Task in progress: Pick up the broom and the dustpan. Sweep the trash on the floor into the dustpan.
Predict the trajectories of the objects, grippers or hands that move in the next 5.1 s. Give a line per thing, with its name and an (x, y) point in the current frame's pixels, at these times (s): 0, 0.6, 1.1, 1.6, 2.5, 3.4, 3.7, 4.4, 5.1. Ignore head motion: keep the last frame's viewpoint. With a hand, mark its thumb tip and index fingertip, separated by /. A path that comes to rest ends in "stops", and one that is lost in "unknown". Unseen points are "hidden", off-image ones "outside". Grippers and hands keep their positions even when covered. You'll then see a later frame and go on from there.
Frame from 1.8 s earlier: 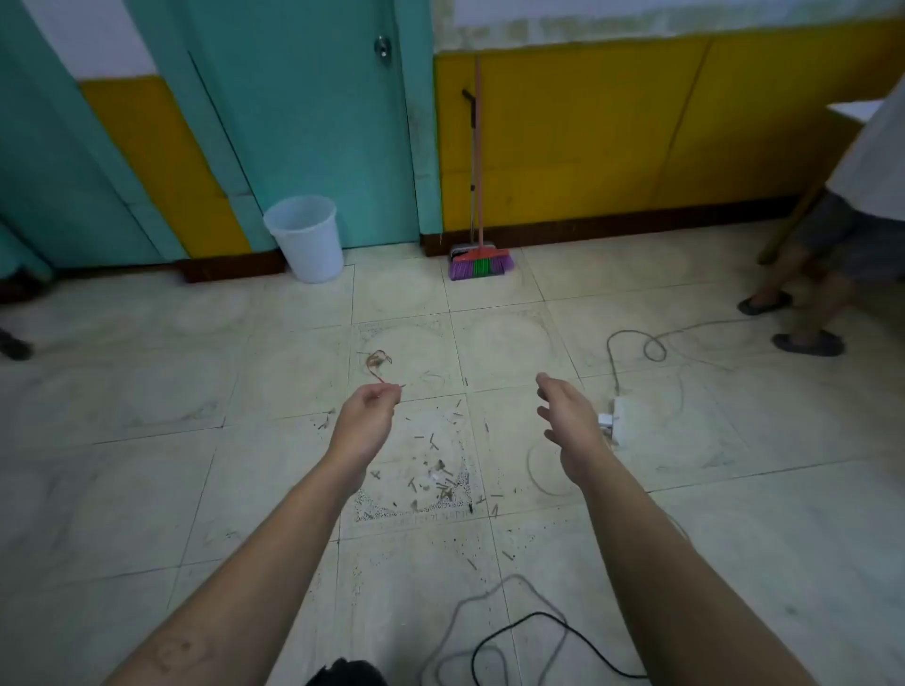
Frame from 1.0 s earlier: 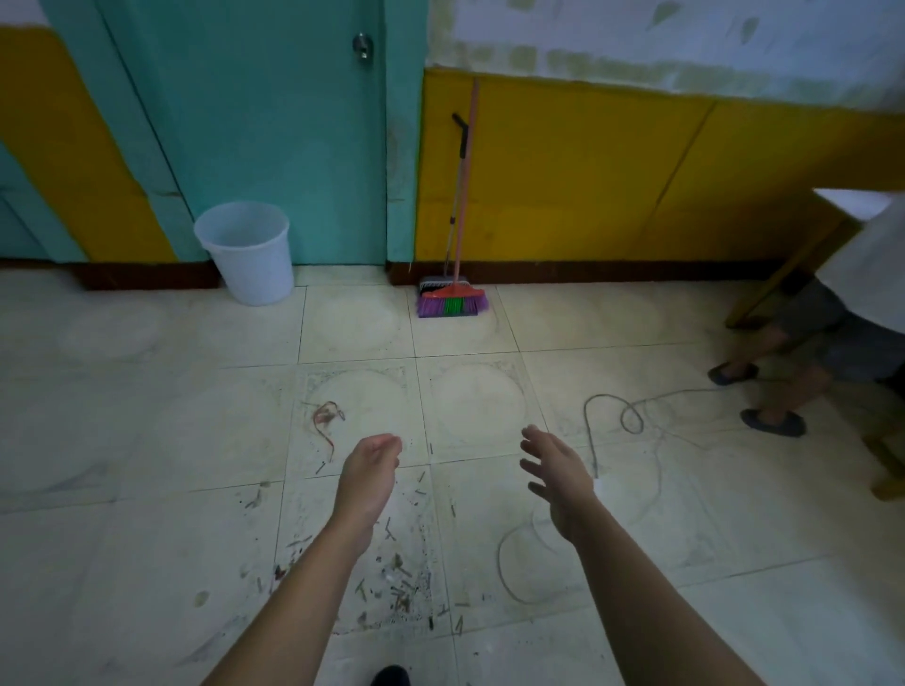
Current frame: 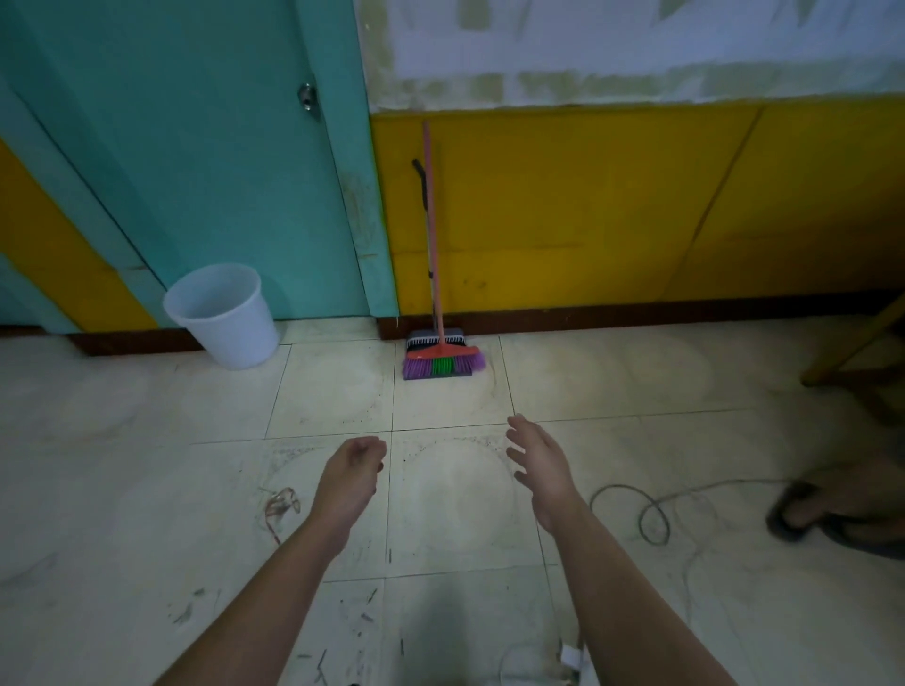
pink broom with purple and green bristles: (437, 297) (437, 297) (437, 297) (437, 297) (436, 295) (381, 267) (333, 284) (155, 353) outside
dark gray long-handled dustpan: (431, 337) (431, 337) (431, 337) (431, 337) (429, 206) (349, 221) (297, 226) (111, 288) outside
left hand: (381, 442)/(381, 440) (397, 303)/(402, 306) (391, 210)/(392, 216) (414, 177)/(409, 172) (405, 186)/(409, 178) (295, 194)/(295, 202) (242, 212)/(248, 209) (49, 289)/(73, 300) outside
right hand: (513, 419)/(508, 420) (489, 278)/(488, 292) (450, 201)/(450, 213) (433, 158)/(439, 170) (424, 155)/(429, 153) (325, 112)/(339, 111) (254, 127)/(258, 140) (7, 187)/(28, 203) outside

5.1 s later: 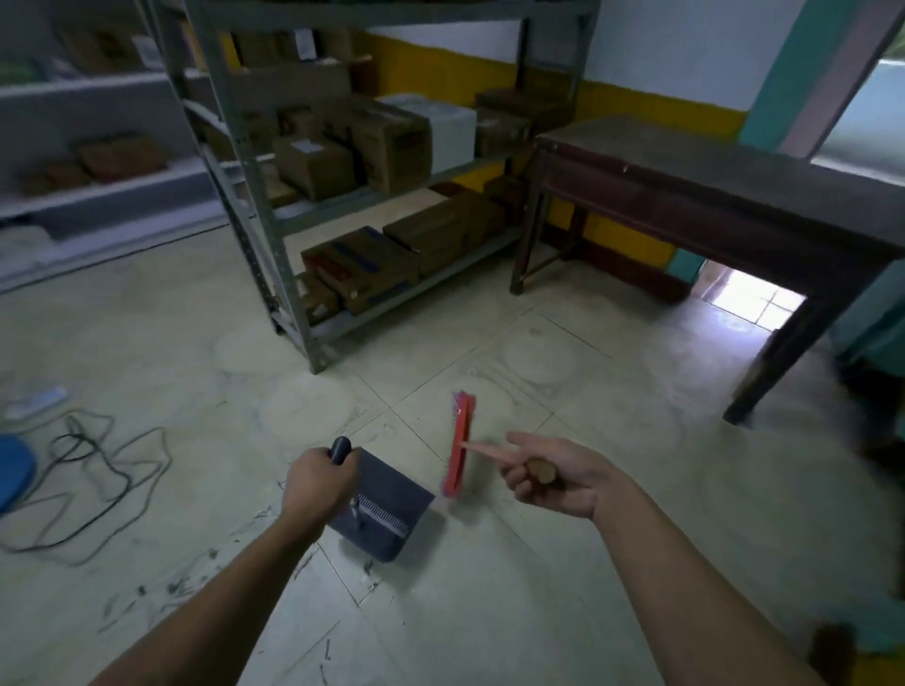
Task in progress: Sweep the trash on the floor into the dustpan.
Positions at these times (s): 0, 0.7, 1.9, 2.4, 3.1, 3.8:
pink broom with purple and green bristles: (478, 448) (402, 338) (243, 292) (185, 312) (78, 348) (135, 380)
dark gray long-handled dustpan: (376, 504) (345, 406) (248, 320) (203, 327) (145, 319) (185, 313)
left hand: (356, 449)/(347, 480) (300, 351)/(297, 376) (212, 296)/(229, 312) (159, 315)/(184, 324) (127, 319)/(149, 323) (204, 317)/(223, 316)
right hand: (503, 452)/(496, 443) (439, 336)/(436, 337) (322, 268)/(320, 263) (248, 275)/(249, 274) (125, 316)/(125, 310) (171, 341)/(182, 334)

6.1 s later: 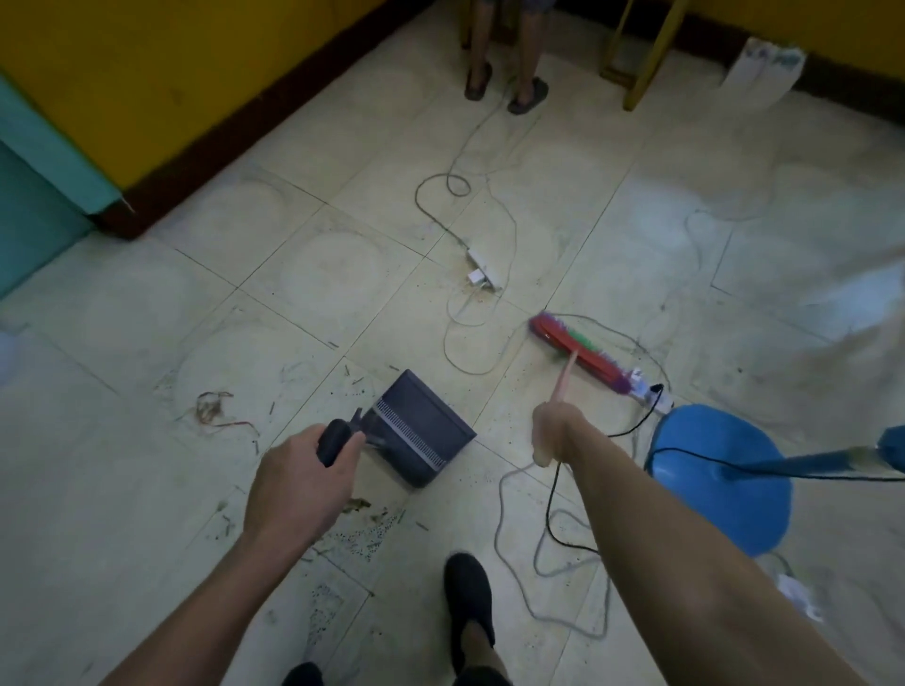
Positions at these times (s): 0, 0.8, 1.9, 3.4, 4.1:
pink broom with purple and green bristles: (566, 376) (511, 469) (374, 343) (294, 366) (286, 477)
dark gray long-handled dustpan: (410, 429) (380, 512) (222, 554) (175, 527) outside
small scraps of trash: (356, 509) (356, 509) (356, 509) (356, 509) (279, 548)
left hand: (356, 429)/(340, 466) (322, 497)/(301, 549) (137, 521)/(124, 587) (93, 598)/(111, 652) outside
right hand: (532, 424)/(533, 423) (534, 566)/(535, 564) (395, 381)/(386, 369) (361, 394)/(375, 395) (407, 473)/(420, 462)

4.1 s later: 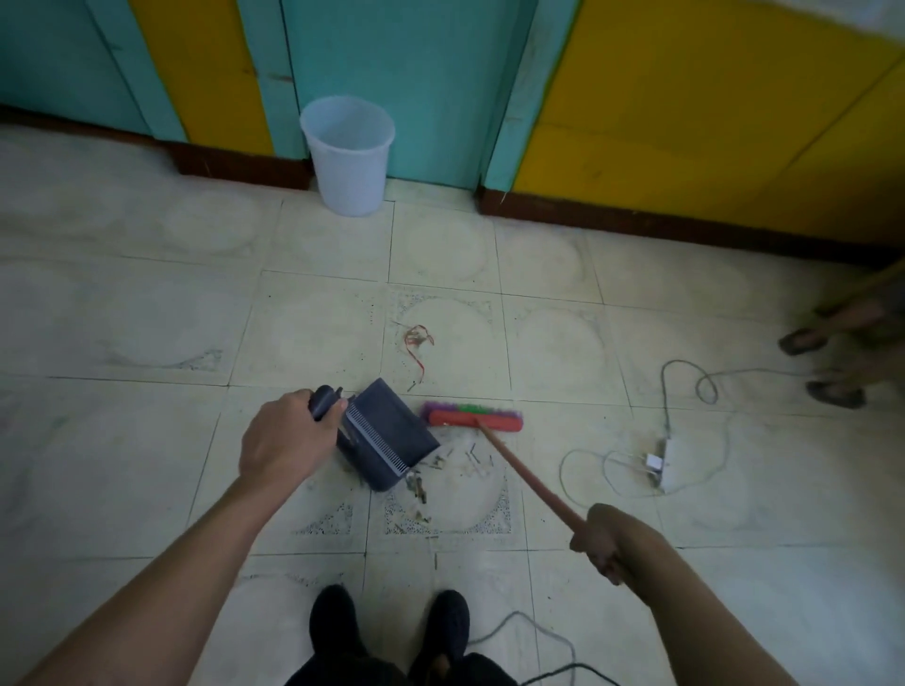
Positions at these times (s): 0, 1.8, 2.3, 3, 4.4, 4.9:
pink broom with purple and green bristles: (512, 458) (472, 448) (488, 375) (352, 414) (268, 569) (361, 537)
dark gray long-handled dustpan: (380, 434) (312, 430) (299, 440) (263, 495) outside outside
tangle of red wire scrap: (416, 344) (435, 445) (436, 432) stops
small scraps of trash: (431, 477) (412, 480) stops
left hand: (338, 396)/(321, 428) (256, 410)/(242, 442) (215, 435)/(199, 471) (146, 565)/(136, 599) outside outside
right hand: (585, 549)/(594, 552) (563, 515)/(574, 518) (538, 456)/(547, 458) (434, 442)/(435, 437) (402, 531)/(410, 535) unknown

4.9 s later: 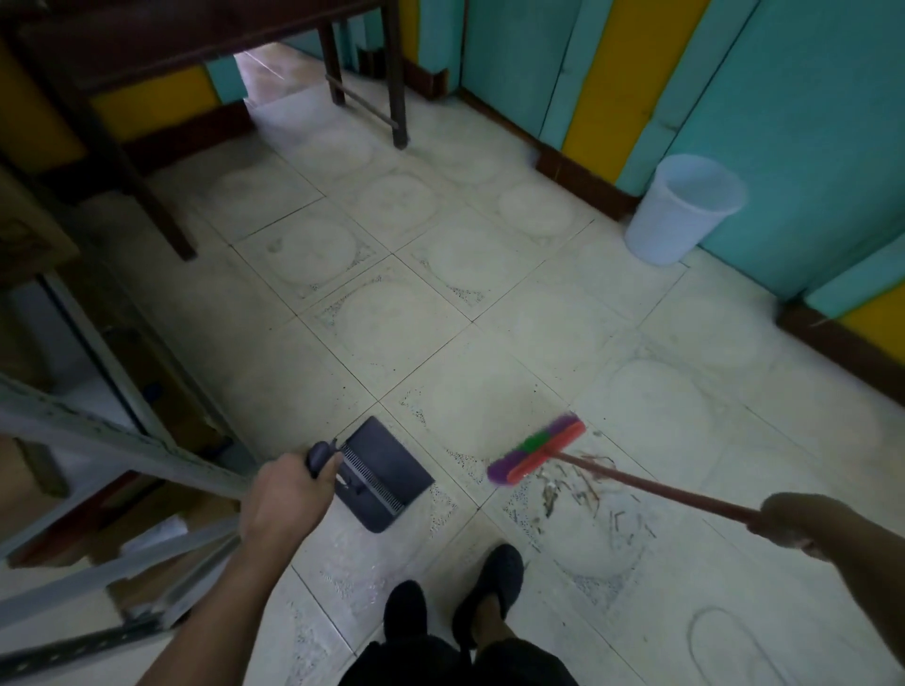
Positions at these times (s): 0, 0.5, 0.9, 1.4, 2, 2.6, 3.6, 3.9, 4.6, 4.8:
pink broom with purple and green bristles: (557, 452) (641, 488) (673, 437) (663, 491) (717, 507) (777, 543) (666, 534) (639, 536) (595, 655) outside
dark gray long-handled dustpan: (376, 474) (428, 487) (509, 472) (531, 471) (525, 479) (590, 469) (536, 422) (510, 412) (463, 486) (430, 551)
tangle of red wire scrap: (590, 475) (590, 475) (590, 475) (617, 479) (618, 503) (618, 503) (610, 493) (593, 505) stops
left hand: (336, 452)/(320, 473) (395, 447)/(374, 465) (454, 444)/(429, 452) (496, 439)/(472, 450) (510, 432)/(486, 441) (562, 448)/(527, 448) (544, 388)/(510, 392) (521, 385)/(488, 385) (505, 434)/(476, 422) (473, 508)/(444, 487)

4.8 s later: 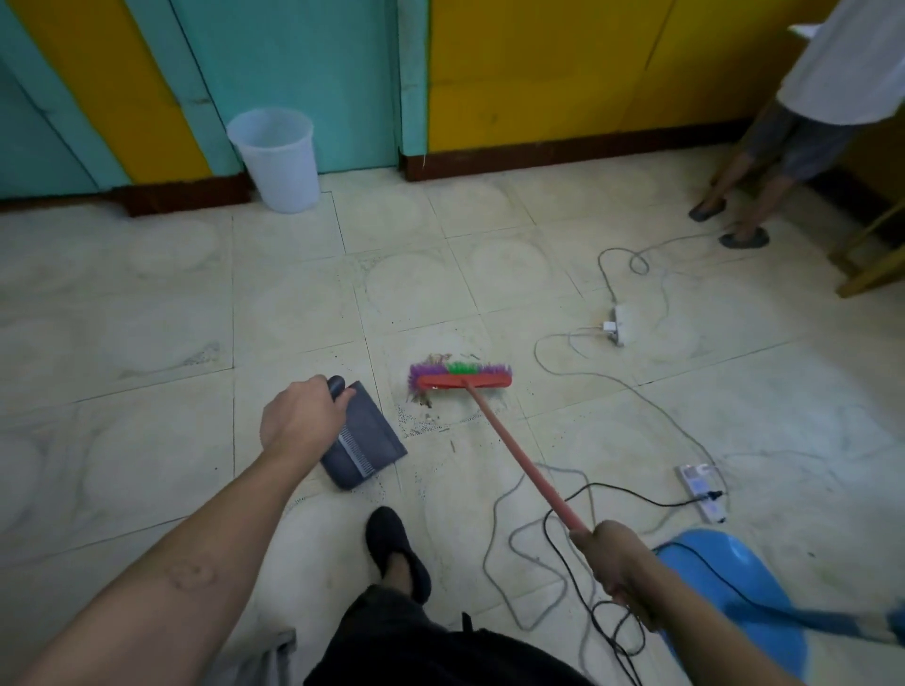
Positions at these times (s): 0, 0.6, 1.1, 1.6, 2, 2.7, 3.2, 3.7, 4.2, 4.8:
pink broom with purple and green bristles: (502, 431) (562, 589) (547, 512) (535, 523) (519, 445) (563, 420) (503, 303) (463, 304) (455, 305) (444, 345)
dark gray long-handled dustpan: (358, 437) (396, 554) (421, 569) (414, 541) (412, 543) (376, 468) (340, 354) (331, 321) (332, 332) (351, 345)
tangle of red wire scrap: (438, 361) (438, 361) (438, 361) (438, 361) (438, 361) (438, 361) (438, 361) (438, 361) (438, 361) (404, 324)
small scraps of trash: (423, 396) (423, 396) (423, 396) (423, 396) (490, 384) (423, 381) (423, 381) (423, 381) (423, 381) (392, 331)
left hand: (348, 383)/(320, 401) (383, 471)/(348, 485) (370, 488)/(336, 506) (352, 485)/(320, 509) (332, 485)/(297, 508) (317, 402)/(292, 425) (323, 303)/(304, 320) (314, 285)/(299, 304) (318, 292)/(304, 314) (337, 307)/(323, 329)
right hand: (579, 531)/(589, 560) outside (608, 614)/(615, 630) (589, 629)/(592, 626) (558, 518)/(560, 528) (622, 501)/(635, 516) (534, 350)/(534, 356) (479, 359)/(476, 355) (483, 359)/(475, 359) (492, 404)/(491, 410)

